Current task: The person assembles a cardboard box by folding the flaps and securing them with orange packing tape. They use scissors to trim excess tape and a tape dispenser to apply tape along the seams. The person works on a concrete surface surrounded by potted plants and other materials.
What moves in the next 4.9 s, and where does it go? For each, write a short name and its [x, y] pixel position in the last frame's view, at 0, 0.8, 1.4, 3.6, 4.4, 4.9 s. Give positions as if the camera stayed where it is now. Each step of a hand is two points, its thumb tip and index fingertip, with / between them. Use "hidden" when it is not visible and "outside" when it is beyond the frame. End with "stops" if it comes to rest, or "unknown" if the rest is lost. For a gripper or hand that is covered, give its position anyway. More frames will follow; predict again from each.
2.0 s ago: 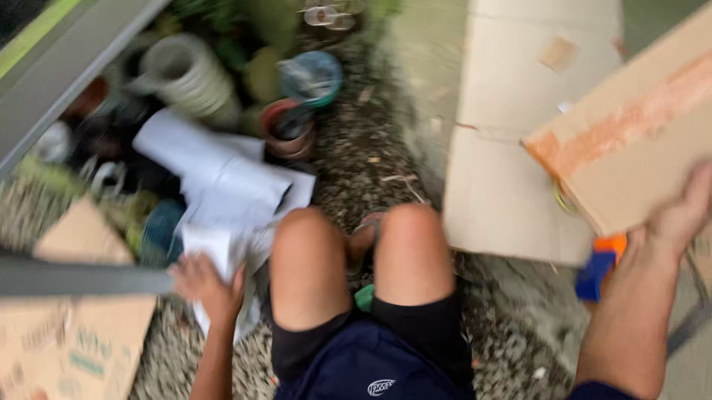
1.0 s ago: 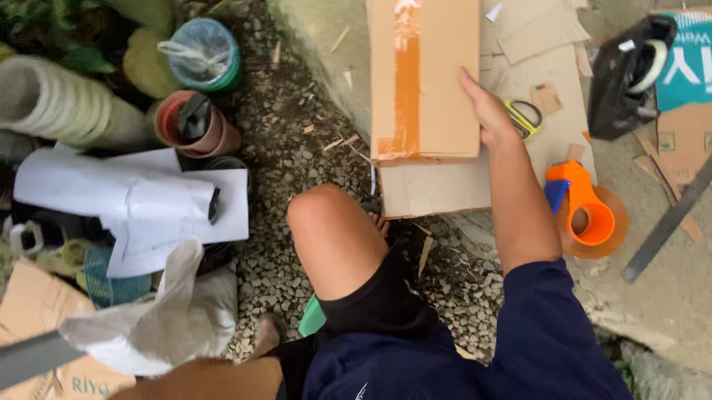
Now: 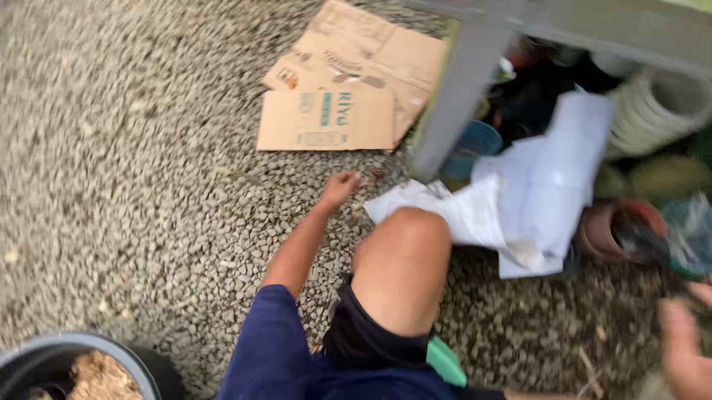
cardboard sheet with green RIYO bottle print: [326, 120] [321, 118] [289, 174] [260, 202] [518, 333] outside
left hand: [367, 166]/[367, 172] [331, 138]/[330, 142] [268, 194]/[257, 188] [133, 216]/[146, 209] unknown

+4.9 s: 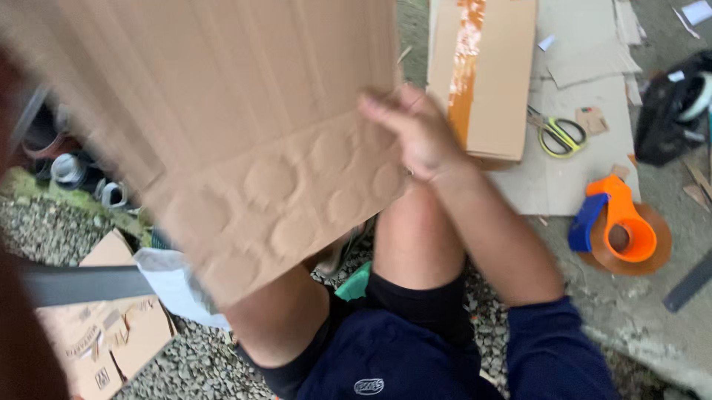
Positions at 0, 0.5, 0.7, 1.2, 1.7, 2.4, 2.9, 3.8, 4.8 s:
cardboard box with orange tape: [484, 76] [484, 76] [484, 76] [484, 76] [464, 101] [439, 134] [454, 95] [449, 61] [564, 75]
cardboard sheet with green RIYO bottle print: [234, 122] [485, 83] [677, 89] [500, 82] [499, 84] [490, 87] [501, 94] [513, 66] [558, 128]
right hand: [369, 107]/[361, 97] [544, 146]/[555, 124] outside [442, 168]/[466, 148] [547, 146]/[585, 141] [463, 210]/[501, 151] [537, 228]/[523, 185] [519, 194]/[528, 178] [542, 162]/[617, 146]

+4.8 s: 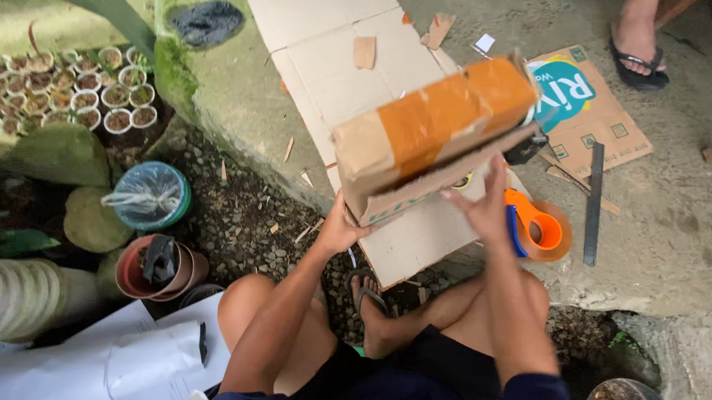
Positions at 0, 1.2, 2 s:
cardboard box with orange tape: [428, 128] [464, 129] [439, 195]
cardboard sheet with green RIYO bottle print: [451, 176] [471, 163] [390, 241]
left hand: [375, 227]/[358, 184] [386, 232]/[366, 192] [357, 209]/[348, 208]
right hand: [443, 192]/[485, 160] [435, 216]/[496, 146] [509, 235]/[488, 161]

